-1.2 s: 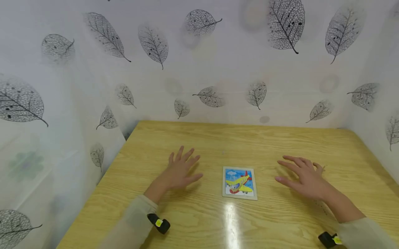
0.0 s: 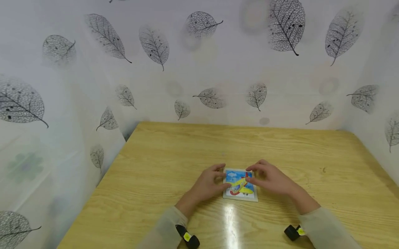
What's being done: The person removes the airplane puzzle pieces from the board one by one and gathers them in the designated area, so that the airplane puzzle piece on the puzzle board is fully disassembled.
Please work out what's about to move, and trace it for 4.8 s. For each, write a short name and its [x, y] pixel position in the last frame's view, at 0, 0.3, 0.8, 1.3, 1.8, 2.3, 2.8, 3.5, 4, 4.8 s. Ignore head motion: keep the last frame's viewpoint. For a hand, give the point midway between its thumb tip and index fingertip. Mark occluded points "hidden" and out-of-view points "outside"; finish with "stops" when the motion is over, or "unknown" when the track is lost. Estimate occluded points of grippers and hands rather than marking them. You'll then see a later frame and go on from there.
blue cloud corner puzzle piece: [232, 175] [232, 175] [232, 175] [231, 176] [233, 176] [247, 173] [262, 175] stops
right hand: [246, 177] [238, 178] [232, 178] [231, 177] [235, 173] [249, 170] [261, 173] [254, 173] [235, 174] [234, 176]

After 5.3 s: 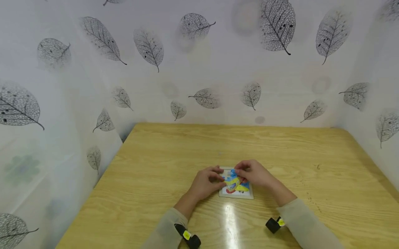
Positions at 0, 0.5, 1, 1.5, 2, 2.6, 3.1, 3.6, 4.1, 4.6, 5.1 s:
blue sky edge puzzle piece: [235, 173] [235, 172] [244, 171] [265, 171] [270, 173] stops
right hand: [235, 170] [235, 171] [245, 170] [268, 170] [271, 172] [265, 170] [243, 172] [237, 179] [238, 179] [238, 180] [243, 173]

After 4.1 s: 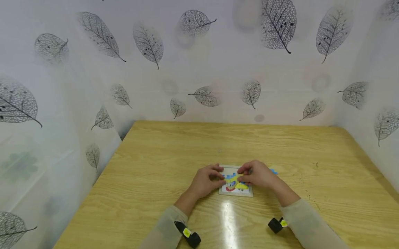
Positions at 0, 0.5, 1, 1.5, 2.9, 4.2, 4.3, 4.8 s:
red airplane tail puzzle piece: [246, 172] [245, 172] [248, 170] [257, 174] [288, 174] stops
right hand: [238, 177] [238, 178] [243, 171] [257, 174] [287, 171] [230, 177] stops

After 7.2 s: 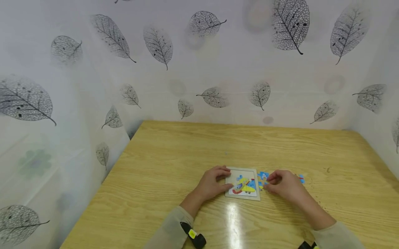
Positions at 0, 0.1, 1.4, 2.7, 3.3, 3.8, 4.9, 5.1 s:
yellow fuselage puzzle piece: [243, 182] [243, 182] [242, 182] [262, 183] [280, 188] [279, 188] hidden hidden
right hand: [266, 185] [266, 185] [242, 179] [266, 182] [282, 187] [281, 189] [254, 183] [252, 183]

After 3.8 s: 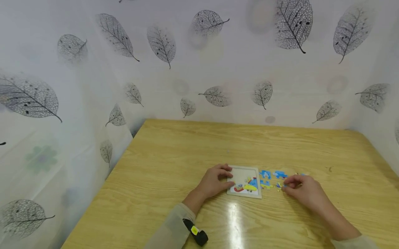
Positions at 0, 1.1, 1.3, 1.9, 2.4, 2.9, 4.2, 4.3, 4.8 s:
blue puzzle piece with wing section: [253, 182] [253, 182] [253, 182] [253, 183] [254, 182] [264, 182] [303, 189] stops
right hand: [283, 188] [255, 181] [254, 181] [256, 181] [257, 181] [268, 182] [304, 187] [302, 187] [262, 184]

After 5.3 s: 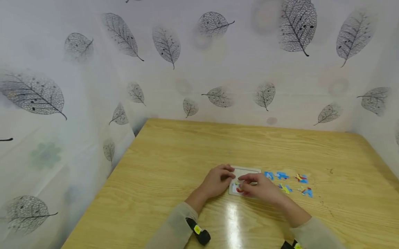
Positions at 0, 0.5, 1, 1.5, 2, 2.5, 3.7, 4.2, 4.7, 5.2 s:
red airplane nose puzzle piece: [237, 189] [237, 188] [242, 187] [260, 191] [270, 196] [268, 197] hidden hidden hidden [269, 198]
airplane underside puzzle piece: [246, 190] [246, 190] [246, 190] [246, 190] [246, 190] [246, 190] [246, 190] [248, 190] [264, 195] [284, 197]
right hand: [239, 183] [237, 185] [242, 184] [260, 188] [271, 195] [269, 196] [247, 191] [252, 192] [268, 194] [288, 196]

